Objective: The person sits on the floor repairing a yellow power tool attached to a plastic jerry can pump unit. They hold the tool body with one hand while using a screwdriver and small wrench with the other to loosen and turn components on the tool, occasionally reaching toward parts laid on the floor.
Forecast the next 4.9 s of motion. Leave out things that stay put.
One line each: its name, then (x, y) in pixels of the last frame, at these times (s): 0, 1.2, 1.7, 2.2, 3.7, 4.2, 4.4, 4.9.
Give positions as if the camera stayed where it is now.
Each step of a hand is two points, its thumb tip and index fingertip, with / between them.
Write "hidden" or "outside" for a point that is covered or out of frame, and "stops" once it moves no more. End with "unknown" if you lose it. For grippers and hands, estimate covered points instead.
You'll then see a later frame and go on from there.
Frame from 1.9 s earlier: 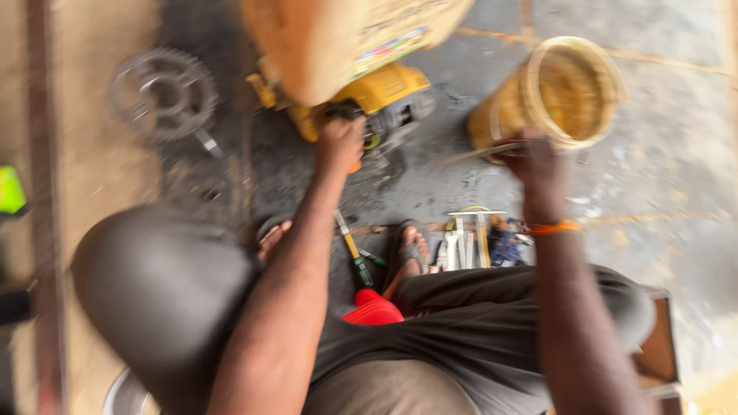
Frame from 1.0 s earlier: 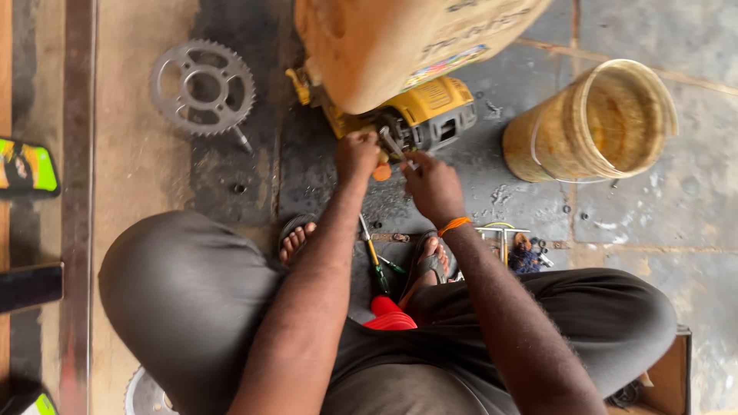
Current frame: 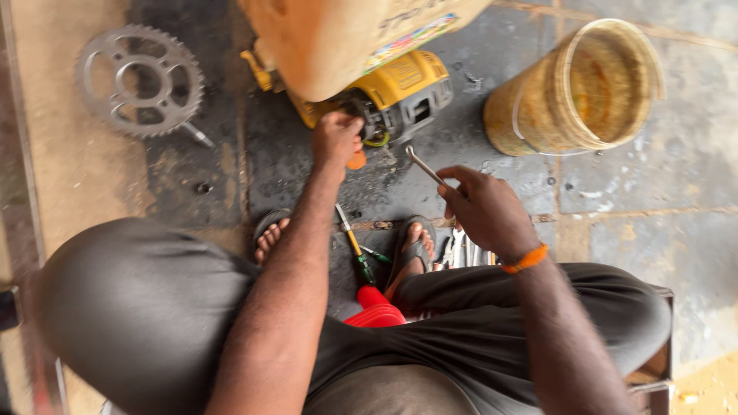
small metal wrench: (431, 173) (411, 214) stops
right hand: (442, 191)/(439, 179) (420, 226)/(417, 212) (420, 222)/(415, 209) (422, 226)/(418, 212) stops

